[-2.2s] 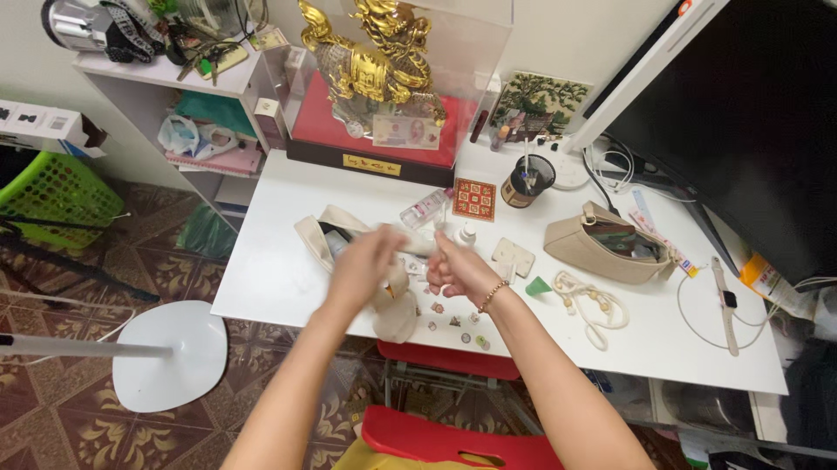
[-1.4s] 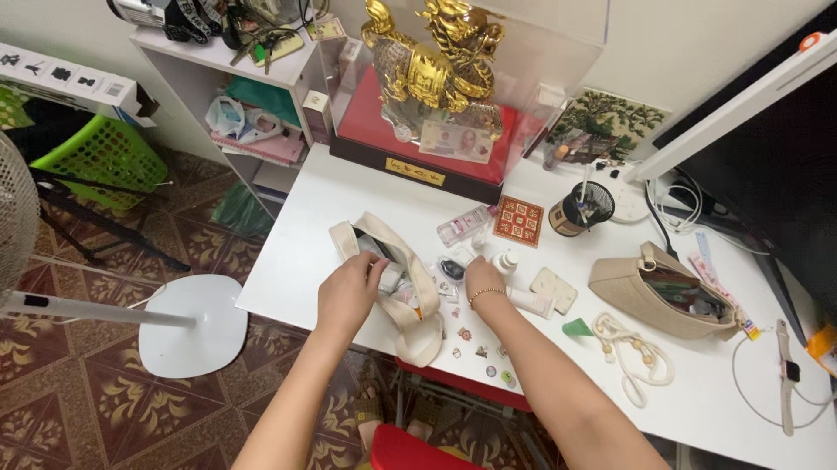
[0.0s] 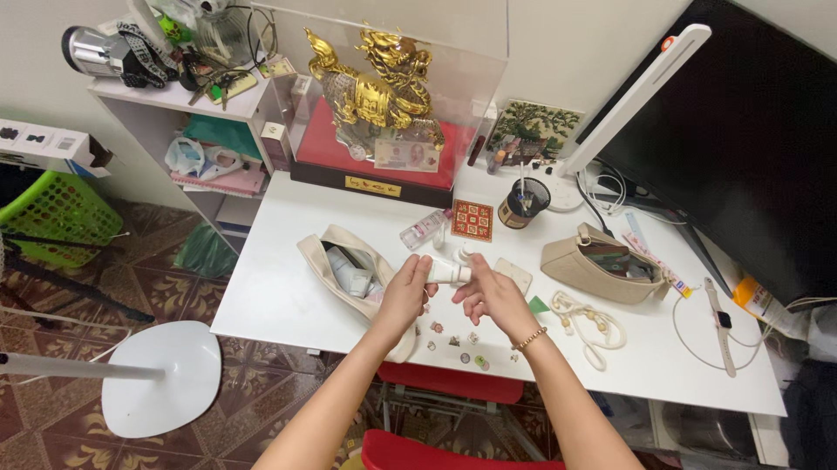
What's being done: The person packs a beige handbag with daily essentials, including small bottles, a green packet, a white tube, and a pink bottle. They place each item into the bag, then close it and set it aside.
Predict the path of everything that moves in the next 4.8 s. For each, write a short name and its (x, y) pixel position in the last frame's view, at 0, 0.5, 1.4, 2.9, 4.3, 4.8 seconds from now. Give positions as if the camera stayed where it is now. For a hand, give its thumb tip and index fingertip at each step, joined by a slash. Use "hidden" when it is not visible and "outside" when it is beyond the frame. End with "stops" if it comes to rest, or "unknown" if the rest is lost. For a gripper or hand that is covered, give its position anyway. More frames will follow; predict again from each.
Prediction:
short white tube: (445, 270) (443, 273) (451, 277) (465, 269) (421, 253) (470, 257)
left hand: (427, 260)/(432, 276) (425, 262)/(432, 281) (443, 273)/(437, 286) (465, 274)/(454, 281) (429, 259)/(417, 247) (464, 257)/(465, 254)
right hand: (475, 258)/(459, 286) (463, 281)/(464, 272) (471, 295)/(474, 276) (495, 257)/(491, 287) (443, 240)/(440, 217) (504, 251)/(494, 273)

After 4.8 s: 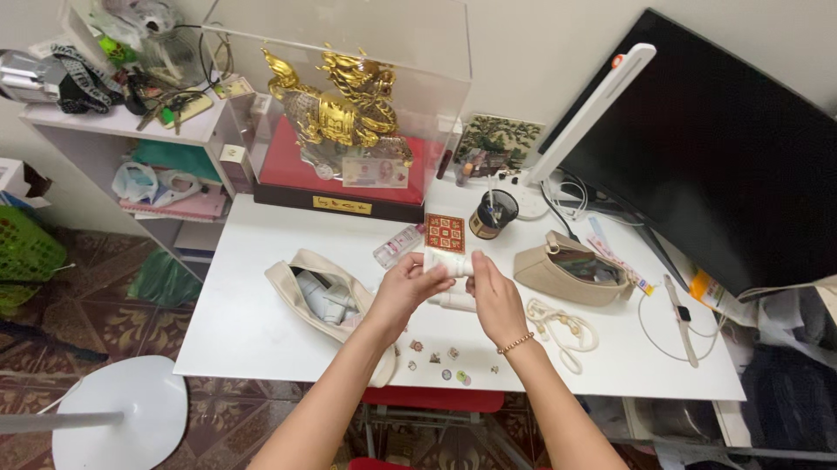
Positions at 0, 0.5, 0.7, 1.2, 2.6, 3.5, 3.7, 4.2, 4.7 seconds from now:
short white tube: (447, 264) (444, 277) (434, 274) (434, 281) (454, 293) (470, 291) (475, 292) (453, 292) (451, 270)
left hand: (440, 265)/(442, 262) (431, 270)/(449, 285) (422, 267)/(434, 277) (421, 275)/(432, 288) (433, 283)/(450, 287) (465, 303)/(461, 295) (470, 303)/(469, 290) (437, 269)/(459, 271) (444, 262)/(450, 275)
right hand: (479, 257)/(470, 279) (460, 265)/(475, 275) (463, 269)/(460, 276) (457, 275)/(453, 287) (476, 313)/(477, 287) (506, 287)/(498, 312) (494, 302)/(485, 313) (465, 323)/(475, 304) (459, 301)/(448, 312)

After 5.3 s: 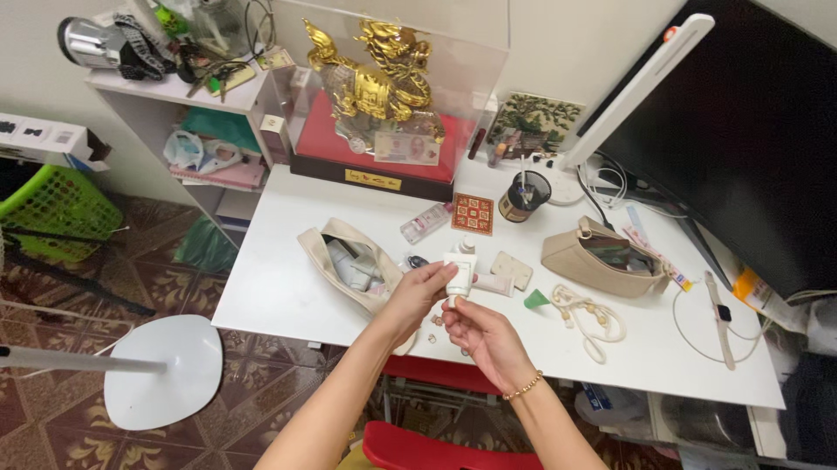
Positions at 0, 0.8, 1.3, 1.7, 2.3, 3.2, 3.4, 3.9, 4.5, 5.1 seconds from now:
cream zippered handbag: (351, 266) (351, 266) (358, 268) (357, 270) (355, 261) (354, 262) (354, 261) (362, 274) (362, 275) (370, 275)
short white tube: (458, 275) (402, 293) hidden hidden hidden hidden hidden hidden hidden hidden
small white bottle: (466, 247) (466, 247) (461, 258) (455, 227) (347, 252) (342, 257) (342, 257) hidden hidden hidden
long pale pink tube: (492, 283) (492, 283) (492, 283) (492, 283) (492, 283) (465, 275) (462, 259) (367, 255) (338, 261) (327, 236)
small black item in clear wrap: (417, 262) (417, 262) (417, 262) (417, 262) (417, 262) (417, 262) (417, 262) (417, 262) (428, 265) (435, 267)
left hand: (452, 267)/(465, 276) (397, 279)/(400, 289) (368, 284)/(371, 274) (357, 302)/(377, 290) (340, 282)/(341, 261) (372, 295)/(366, 277) (374, 288)/(364, 266) (370, 241)/(365, 246) (358, 280)/(358, 262) (361, 287)/(368, 254)
right hand: (462, 301)/(444, 309) (411, 330)/(407, 282) (464, 262)/(472, 236) (458, 234)/(469, 221) (355, 267)/(354, 249) (474, 299)/(476, 282) (456, 273)/(467, 265) (381, 282)/(375, 269) (389, 268)/(382, 260) (424, 271)/(430, 262)

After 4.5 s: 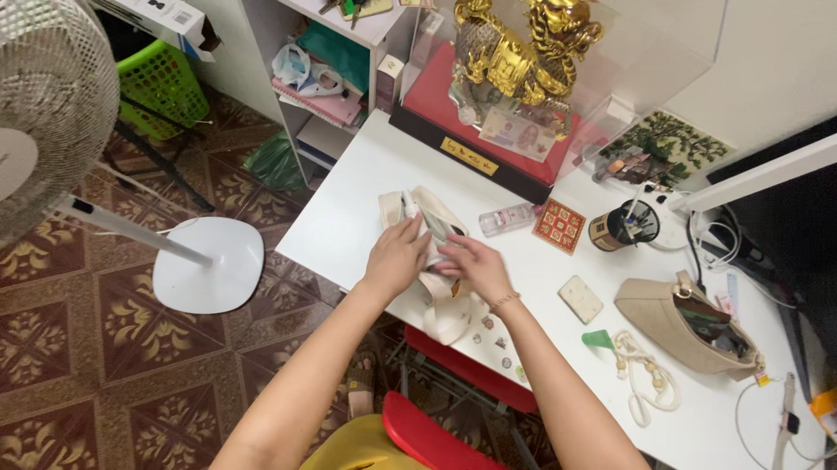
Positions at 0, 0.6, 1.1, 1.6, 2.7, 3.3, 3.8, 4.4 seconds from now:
long pale pink tube: (424, 235) (416, 203) (424, 228) stops
small black item in clear wrap: (492, 255) (495, 256) (442, 262) hidden hidden hidden hidden hidden
clear pink-capped bottle: (509, 219) (509, 219) (509, 219) (500, 218) (562, 247) (681, 340) (592, 254) (493, 226)
left hand: (422, 252)/(426, 233) (420, 259)/(436, 227) (414, 241)/(410, 235) (418, 268)/(411, 265) (535, 294)/(535, 267) (596, 344)/(585, 331) (559, 275)/(541, 240) (465, 256)/(456, 232)
right hand: (455, 249)/(449, 238) (485, 259)/(493, 252) (441, 271)/(446, 261) (512, 212)/(509, 203) (574, 235)/(569, 213) (701, 256)/(659, 238) (615, 223)/(592, 186) (491, 194)/(500, 176)

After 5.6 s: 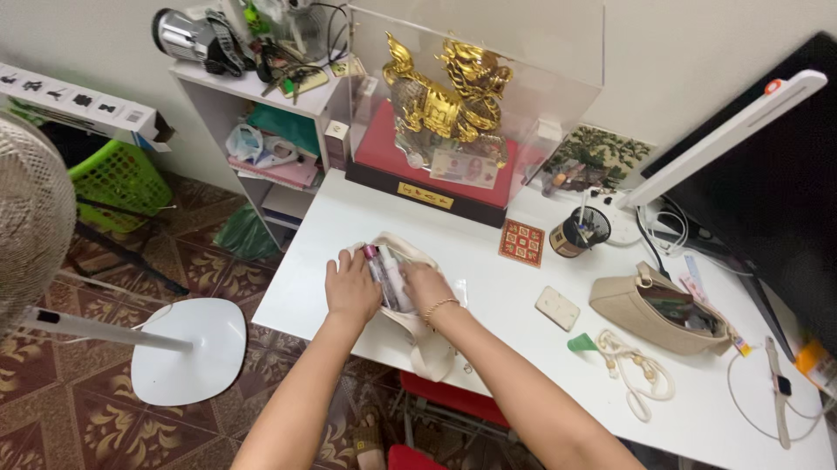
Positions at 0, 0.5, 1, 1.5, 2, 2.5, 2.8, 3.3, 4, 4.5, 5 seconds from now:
cream zippered handbag: (404, 287) (412, 292) (413, 294) (409, 287) (409, 285) (413, 290) (422, 290) (417, 295) (410, 291) (400, 288) (416, 281)
clear pink-capped bottle: (381, 275) (408, 287) (408, 287) (408, 287) (408, 287) (408, 287) (408, 287) (408, 287) hidden hidden hidden
small clear plastic packet: (460, 291) (460, 291) (433, 251) (427, 275) (413, 259) (404, 261) hidden hidden hidden hidden hidden
cream rectangular compact mirror: (557, 308) (557, 308) (557, 308) (557, 308) (557, 308) (557, 308) (557, 308) (549, 304) (497, 290) (516, 290) (771, 439)
left hand: (374, 282)/(361, 263) (384, 287)/(372, 284) (389, 299)/(391, 293) (387, 284)/(382, 282) (390, 257)/(383, 252) (394, 260)/(391, 250) (397, 265)/(398, 260) (391, 277)/(389, 261) (422, 338)/(416, 317) (463, 292)/(463, 278) (717, 388)/(708, 394)
right hand: (406, 284)/(400, 268) (456, 300)/(476, 292) (460, 253)/(464, 253) (447, 272)/(455, 271) (426, 267)/(430, 254) (417, 269)/(419, 260) (419, 281)/(421, 267) (551, 321)/(550, 289) (501, 281)/(493, 286) (521, 284)/(512, 280) (710, 444)/(758, 393)

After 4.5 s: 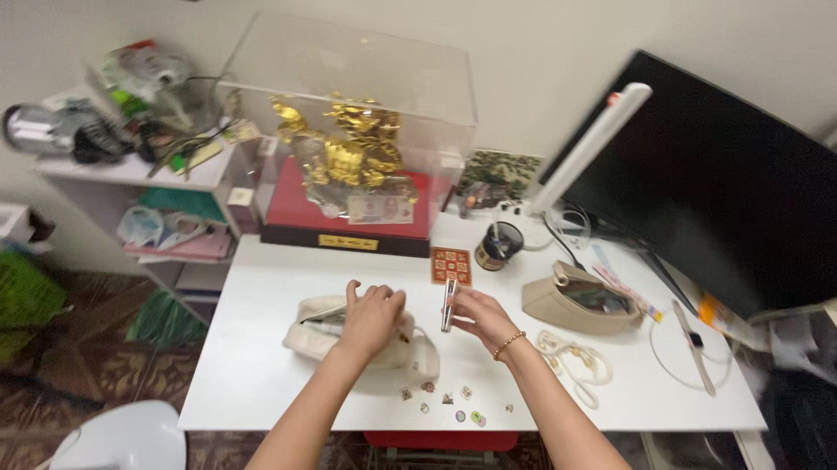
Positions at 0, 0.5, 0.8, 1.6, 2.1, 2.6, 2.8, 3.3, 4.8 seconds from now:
cream zippered handbag: (343, 330) (357, 319) (357, 319) (357, 319) (357, 319) (357, 319) (357, 319) (352, 312) outside
cream rectangular compact mirror: (449, 305) (639, 373) (834, 453) outside outside outside stops
left hand: (403, 319)/(401, 305) (621, 349)/(618, 356) (803, 421)/(797, 427) outside outside (653, 356)/(636, 332) (526, 371)/(507, 347) (343, 322)/(334, 333) (804, 450)/(792, 461)
right hand: (454, 298)/(446, 296) (627, 398)/(651, 344) outside outside outside (650, 377)/(638, 339) (543, 386)/(524, 350) (378, 312)/(381, 287) outside

